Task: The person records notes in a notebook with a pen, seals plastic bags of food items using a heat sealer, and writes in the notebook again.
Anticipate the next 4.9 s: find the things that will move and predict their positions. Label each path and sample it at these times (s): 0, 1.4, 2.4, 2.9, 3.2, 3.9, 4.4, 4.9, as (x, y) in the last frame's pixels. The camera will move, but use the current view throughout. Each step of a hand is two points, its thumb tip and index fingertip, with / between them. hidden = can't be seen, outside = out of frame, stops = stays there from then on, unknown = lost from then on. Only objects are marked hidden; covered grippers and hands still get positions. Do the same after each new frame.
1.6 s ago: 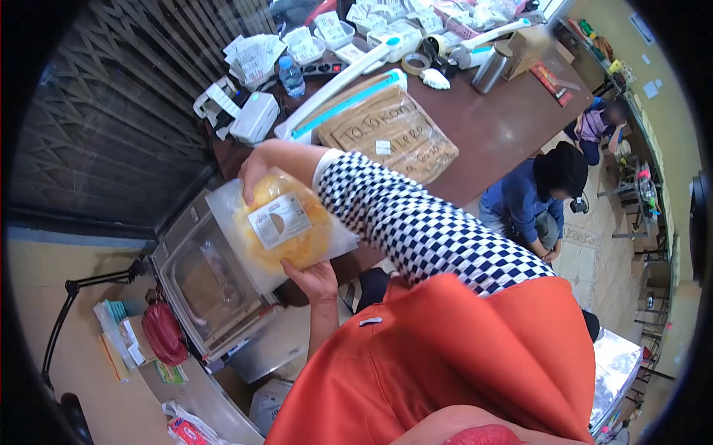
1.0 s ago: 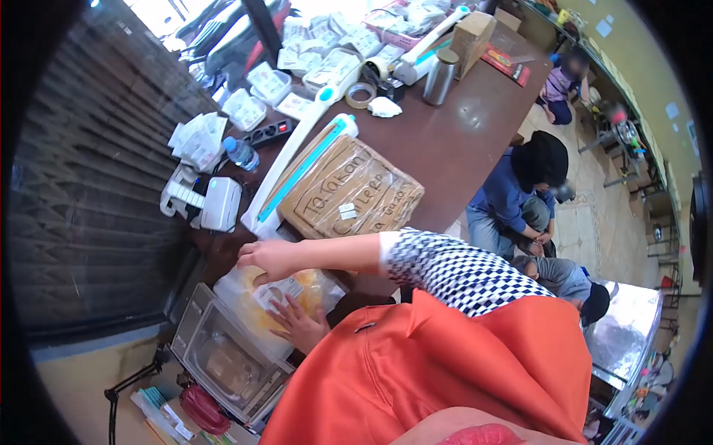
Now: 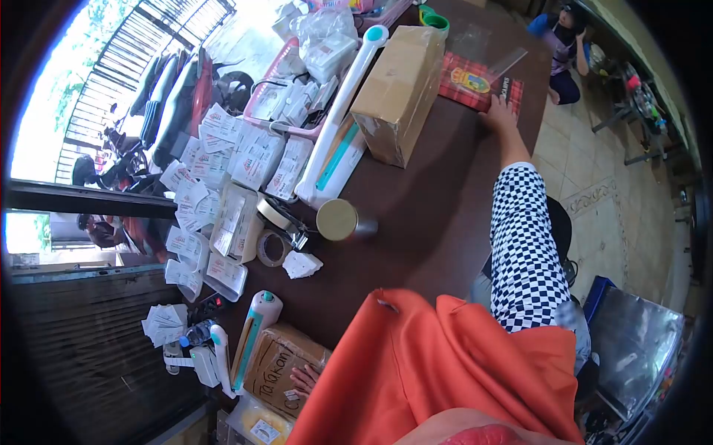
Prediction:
red plaid notebook: (479, 86) (407, 310) (374, 338) (375, 326) (375, 328) (371, 331) (375, 317) (359, 337)
black pen: hidden hidden hidden hidden hidden (382, 329) (381, 309) (440, 308)
left hand: (323, 364)/(302, 354) (336, 375)/(307, 361) (329, 357)/(319, 335) (331, 351)/(310, 332) (321, 350)/(304, 331) (326, 359)/(310, 341) (330, 354)/(328, 348) (316, 372)/(314, 358)
right hand: (483, 114)/(493, 96) (400, 335)/(410, 326) (382, 377)/(396, 358) (392, 353)/(429, 327) (399, 351)/(427, 322) (367, 362)/(361, 349) (386, 318)/(396, 311) (418, 306)/(429, 298)

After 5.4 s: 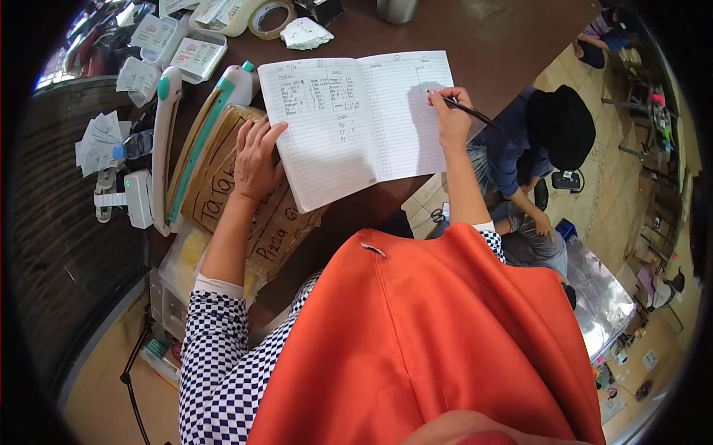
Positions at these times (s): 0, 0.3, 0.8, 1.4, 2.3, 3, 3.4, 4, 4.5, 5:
black pen: (465, 109) (466, 98) (466, 86) (463, 87) stops
right hand: (431, 91)/(441, 93) (439, 74)/(448, 80) (445, 60)/(449, 76) (442, 63)/(446, 78) (443, 67)/(447, 81) stops

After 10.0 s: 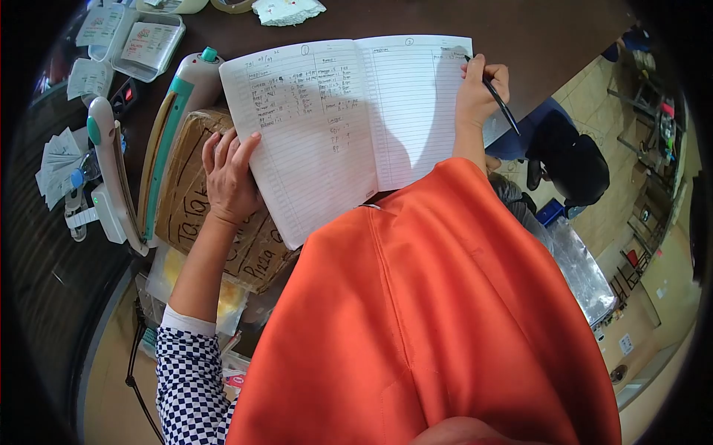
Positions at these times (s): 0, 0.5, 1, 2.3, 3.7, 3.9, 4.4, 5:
red plaid notebook: (360, 126) (360, 126) (360, 126) hidden (368, 151) (370, 149) (401, 119) (454, 87)
black pen: (494, 95) (493, 94) (491, 93) (496, 100) (436, 193) (432, 200) stops
right hand: (476, 58)/(475, 76) (476, 59)/(475, 76) (472, 57)/(473, 75) (477, 56)/(475, 75) (401, 121)/(415, 128) (413, 133)/(428, 123) (462, 122)/(471, 86) (500, 79)/(499, 69)

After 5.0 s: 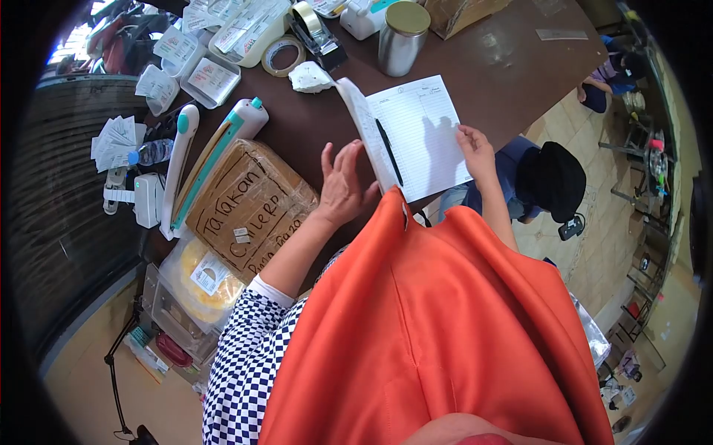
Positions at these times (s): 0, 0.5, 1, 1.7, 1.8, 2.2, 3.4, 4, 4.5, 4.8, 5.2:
red plaid notebook: (407, 139) (419, 131) (419, 129) (386, 59) stops
pizza in a labelled clear plastic bag: (207, 278) (207, 278) (207, 278) (197, 238) (198, 233) (158, 238) (212, 153) (207, 150) (206, 148) hidden hidden
white and teal heat sealer: (206, 165) (206, 165) (206, 165) (206, 165) (206, 165) (206, 165) (206, 165) (167, 138) (182, 141) stops
left hand: (376, 184)/(357, 144) (397, 194)/(406, 158) (369, 196)/(367, 170) (168, 245)/(168, 253) (164, 237)/(170, 242) (144, 248)/(151, 241) (167, 175)/(170, 180) (223, 140)/(204, 123) (221, 139)/(205, 121) unknown
right hand: (456, 134)/(459, 128) (487, 122)/(473, 122) (397, 155)/(408, 122) (295, 107)/(294, 104) (260, 132)/(258, 129) (193, 181)/(190, 170) (207, 98)/(216, 96) (159, 112)/(172, 95) (179, 107)/(189, 95) (182, 107)/(191, 98) (184, 106)/(192, 100)

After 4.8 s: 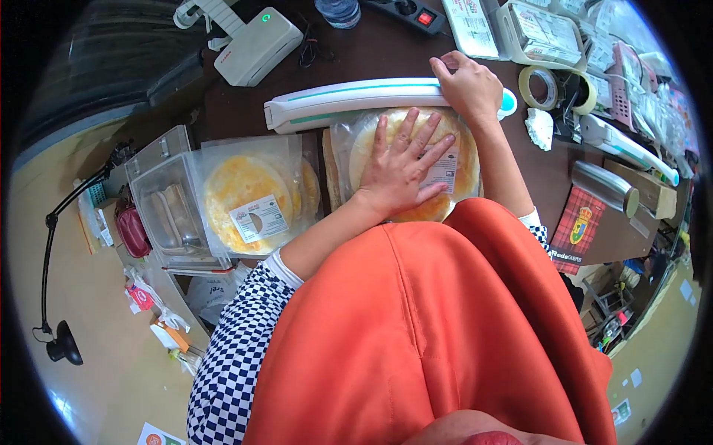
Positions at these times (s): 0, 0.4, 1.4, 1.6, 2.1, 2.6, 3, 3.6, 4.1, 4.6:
pizza in a labelled clear plastic bag: hidden hidden (426, 172) (426, 172) (426, 172) (426, 172) (426, 172) (426, 172) (452, 196) (544, 246)
white and teal heat sealer: (388, 100) (388, 99) (402, 91) (409, 91) (402, 89) (413, 90) (417, 97) (410, 104) (408, 94) (408, 94)
right hand: (436, 61)/(450, 59) (437, 62)/(448, 62) (447, 71)/(448, 72) (433, 74)/(448, 73) (450, 80)/(457, 80) (454, 88)/(464, 86) (440, 96)/(461, 93) (456, 91)/(456, 82) (492, 184)/(509, 165) (570, 251)/(590, 239)

